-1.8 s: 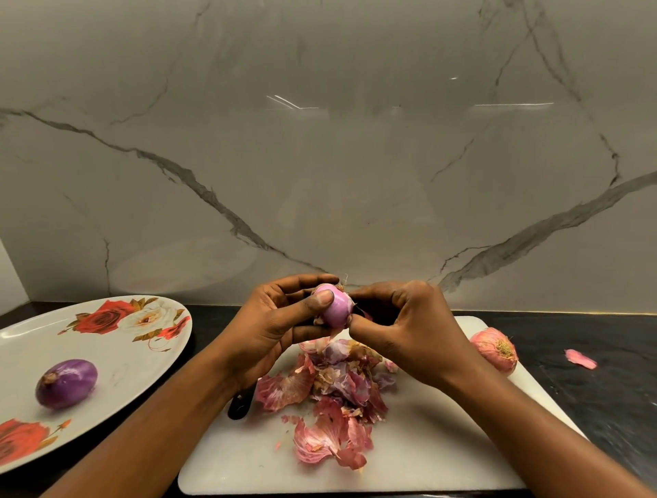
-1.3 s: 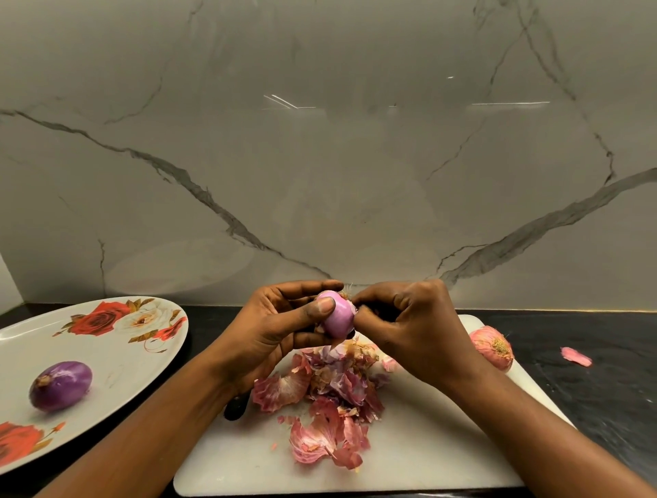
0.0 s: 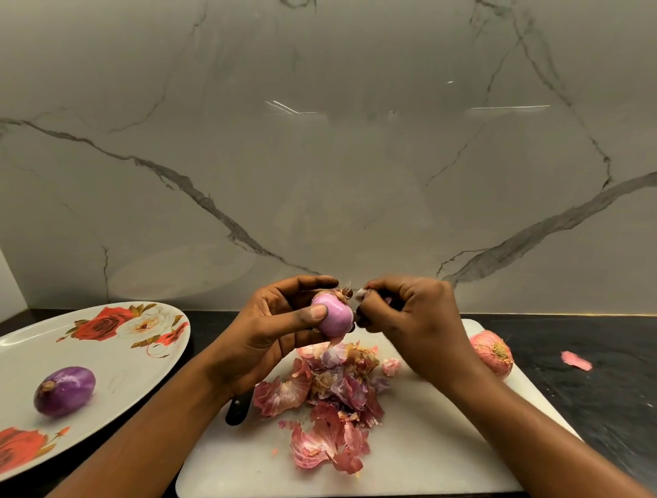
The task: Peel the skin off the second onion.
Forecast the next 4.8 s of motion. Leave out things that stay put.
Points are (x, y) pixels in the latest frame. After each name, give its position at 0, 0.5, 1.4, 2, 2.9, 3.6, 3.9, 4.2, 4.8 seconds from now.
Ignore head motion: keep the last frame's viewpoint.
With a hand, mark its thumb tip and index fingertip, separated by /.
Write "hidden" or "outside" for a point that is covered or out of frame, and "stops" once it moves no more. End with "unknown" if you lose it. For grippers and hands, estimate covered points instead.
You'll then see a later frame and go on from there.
small light purple onion: (333, 314) (322, 294) (332, 300) (340, 312) (329, 312) (334, 312) (332, 309) stops
left hand: (321, 313)/(334, 285) (307, 285)/(320, 271) (314, 294)/(325, 279) (322, 310)/(335, 292) (324, 314)/(334, 292) (332, 316)/(338, 291) (325, 311)/(338, 287) (329, 316)/(330, 288) (330, 321)/(330, 282)
right hand: (367, 293)/(359, 300) (349, 312)/(342, 310) (341, 317)/(339, 294) (357, 312)/(349, 309) (345, 305)/(336, 288) (362, 296)/(352, 295) (370, 294)/(359, 291) (368, 296)/(355, 294) (358, 299)/(347, 293)

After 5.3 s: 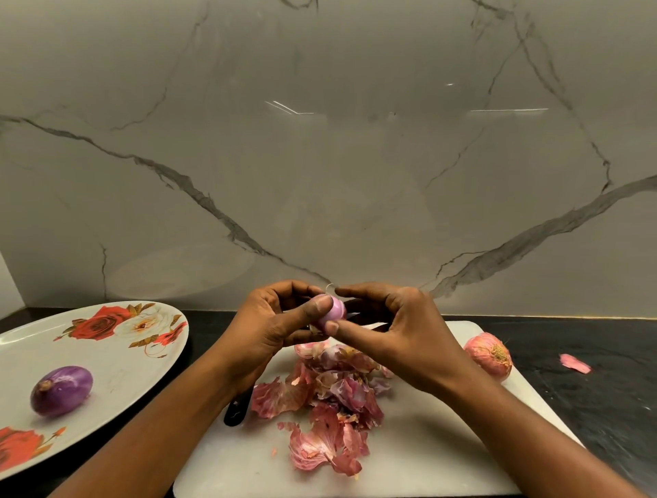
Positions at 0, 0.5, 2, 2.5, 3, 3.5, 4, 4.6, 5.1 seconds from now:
small light purple onion: (330, 311) (323, 309) (325, 314) (330, 317) (319, 298) (329, 307) (332, 319) (334, 313) (329, 306)
left hand: (322, 303)/(325, 295) (320, 302)/(313, 299) (315, 297)/(332, 290) (325, 303)/(339, 293) (301, 279)/(327, 275) (323, 300)/(330, 286) (331, 318)/(332, 302) (327, 306)/(331, 291) (331, 303)/(328, 286)
right hand: (334, 327)/(339, 286) (344, 315)/(342, 303) (343, 312)/(335, 295) (354, 311)/(344, 299) (339, 319)/(340, 295) (345, 309)/(343, 289) (341, 318)/(340, 310) (360, 303)/(348, 297) (356, 302)/(348, 292)

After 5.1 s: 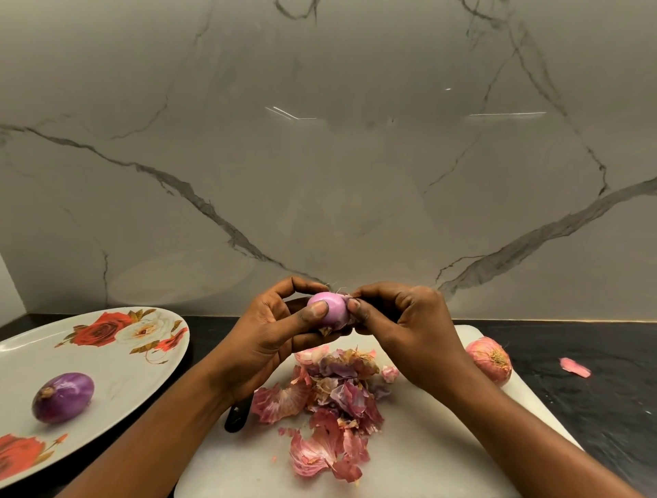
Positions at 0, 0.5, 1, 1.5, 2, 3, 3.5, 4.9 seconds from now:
left hand: (331, 308)/(328, 291) (319, 301)/(331, 288) (323, 305)/(334, 298) (305, 290)/(320, 291) (321, 309)/(329, 300) (312, 298)/(320, 288) (316, 295)/(324, 291) (317, 316)/(327, 291)
right hand: (356, 308)/(348, 297) (363, 296)/(356, 289) (369, 294)/(360, 287) (356, 313)/(351, 299) (345, 322)/(335, 294) (342, 318)/(348, 304) (351, 306)/(354, 310) (356, 303)/(343, 299)

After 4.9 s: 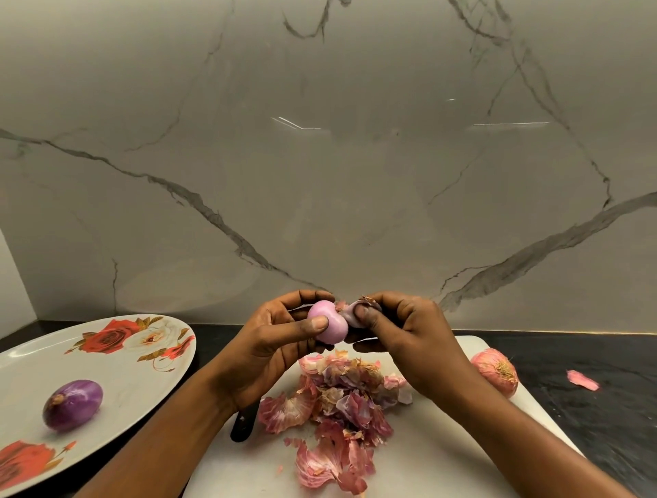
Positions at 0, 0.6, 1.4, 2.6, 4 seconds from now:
left hand: (323, 326)/(333, 300) (340, 329)/(343, 301) (318, 307)/(334, 281) (323, 308)/(340, 299) (338, 329)/(338, 291)
right hand: (361, 313)/(348, 309) (358, 315)/(352, 320) (373, 299)/(363, 306) (358, 314)/(353, 321) (356, 323)/(350, 327)

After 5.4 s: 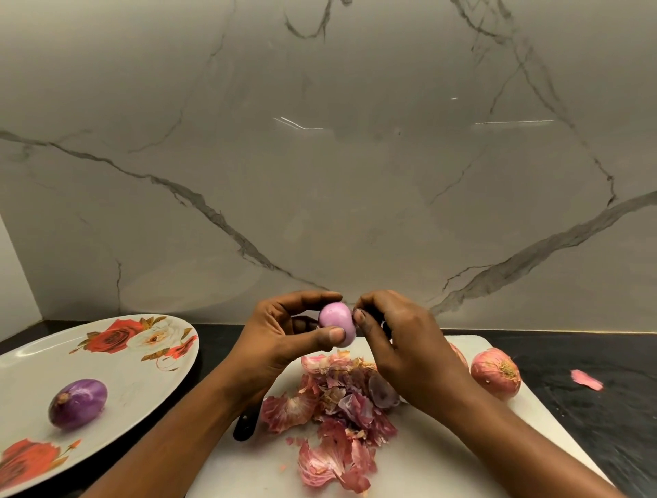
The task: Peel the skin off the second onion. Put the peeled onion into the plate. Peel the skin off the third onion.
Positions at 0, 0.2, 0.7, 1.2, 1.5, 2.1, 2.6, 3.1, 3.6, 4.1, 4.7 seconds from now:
small light purple onion: (337, 323) (336, 316) (336, 320) (322, 308) (318, 308) (319, 310) (242, 321) (126, 375) (142, 384) stops
left hand: (343, 333)/(338, 295) (333, 320)/(334, 293) (335, 322)/(336, 296) (311, 289)/(328, 294) (304, 287)/(324, 299) (309, 292)/(322, 297) (237, 316)/(244, 300) (141, 363)/(138, 345) (148, 352)/(145, 333) (315, 329)/(315, 317) (347, 312)/(349, 313)
right hand: (358, 315)/(355, 320) (373, 301)/(368, 309) (357, 315)/(354, 318) (360, 312)/(369, 338) (353, 328)/(350, 325) (357, 339)/(343, 334) (353, 349)/(344, 346) (351, 358)/(338, 353) (356, 343)/(345, 339) (396, 311)/(385, 307) (435, 384)/(411, 342)

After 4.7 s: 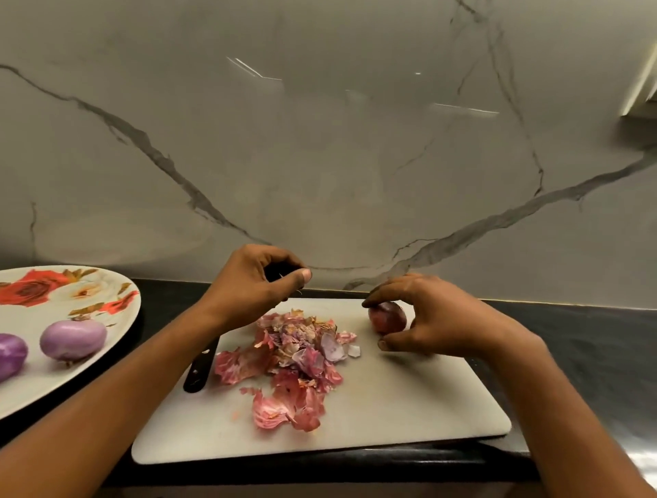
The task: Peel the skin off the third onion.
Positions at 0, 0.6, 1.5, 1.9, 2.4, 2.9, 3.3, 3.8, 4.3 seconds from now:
pink unpeeled onion: (387, 318) (318, 263) (304, 284) (307, 279) (304, 283) (306, 269) (307, 270) (304, 269) (287, 251)
left hand: (305, 274)/(306, 274) (300, 251)/(307, 242) (307, 292)/(311, 260) (310, 286)/(317, 257) (315, 307)/(316, 261) (311, 285)/(314, 246) (310, 282)/(317, 245) (311, 290)/(310, 249) (294, 263)/(286, 230)
right hand: (380, 341)/(362, 304) (325, 276)/(323, 242) (319, 283)/(304, 266) (328, 270)/(324, 262) (326, 281)/(323, 285) (335, 261)/(327, 269) (339, 261)/(334, 273) (333, 267)/(328, 269) (336, 263)/(335, 267)

